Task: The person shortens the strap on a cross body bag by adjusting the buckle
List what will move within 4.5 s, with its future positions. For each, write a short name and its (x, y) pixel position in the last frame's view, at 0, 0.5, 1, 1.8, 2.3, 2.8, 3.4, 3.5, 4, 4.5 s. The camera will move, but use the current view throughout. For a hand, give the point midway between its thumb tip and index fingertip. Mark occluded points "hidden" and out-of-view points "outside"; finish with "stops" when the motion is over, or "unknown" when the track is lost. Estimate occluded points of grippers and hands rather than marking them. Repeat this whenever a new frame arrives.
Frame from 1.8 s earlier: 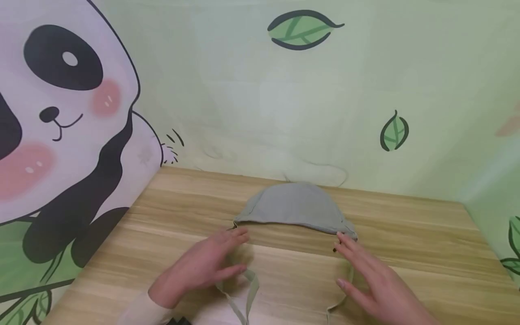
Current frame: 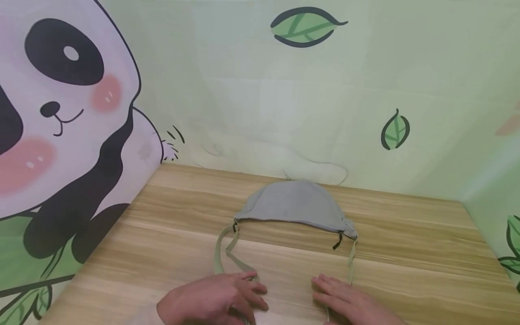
left hand: (250, 316) (252, 309) (257, 286) (258, 262) (260, 255) (261, 250) (264, 248) (266, 245) (269, 245) (269, 239)
right hand: (309, 297) (309, 295) (310, 283) (314, 266) (302, 255) (299, 256) (300, 250) stops

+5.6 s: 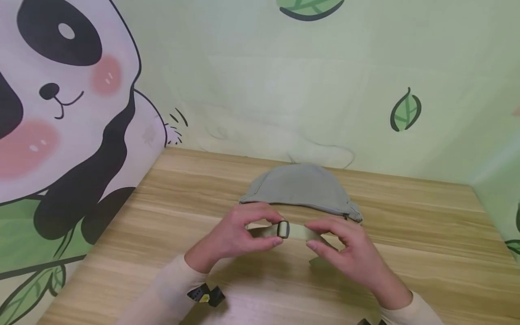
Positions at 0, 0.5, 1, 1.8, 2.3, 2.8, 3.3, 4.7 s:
right hand: (301, 232) (295, 231) (293, 233) (290, 231) (296, 236) (294, 236) (292, 234) (293, 239)

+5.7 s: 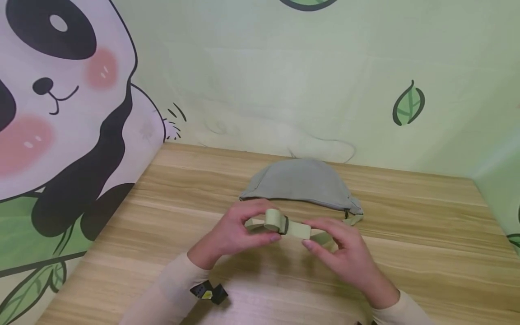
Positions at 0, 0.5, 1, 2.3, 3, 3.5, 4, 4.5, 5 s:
left hand: (277, 224) (280, 226) (284, 228) (287, 234) (285, 234) (278, 230) (263, 227) (246, 225) (248, 226)

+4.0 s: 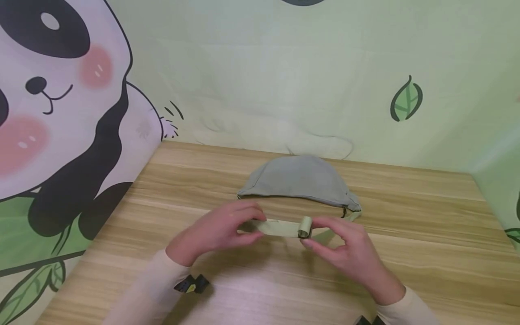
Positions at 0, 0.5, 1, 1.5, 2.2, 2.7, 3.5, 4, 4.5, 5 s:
left hand: (260, 225) (244, 223) (245, 224) (285, 228) (289, 228) (282, 230) (282, 230) (282, 230) (279, 229) (276, 227)
right hand: (298, 228) (302, 227) (299, 226) (295, 227) (293, 227) (298, 230) (291, 230) (287, 231) (289, 234) (297, 230)

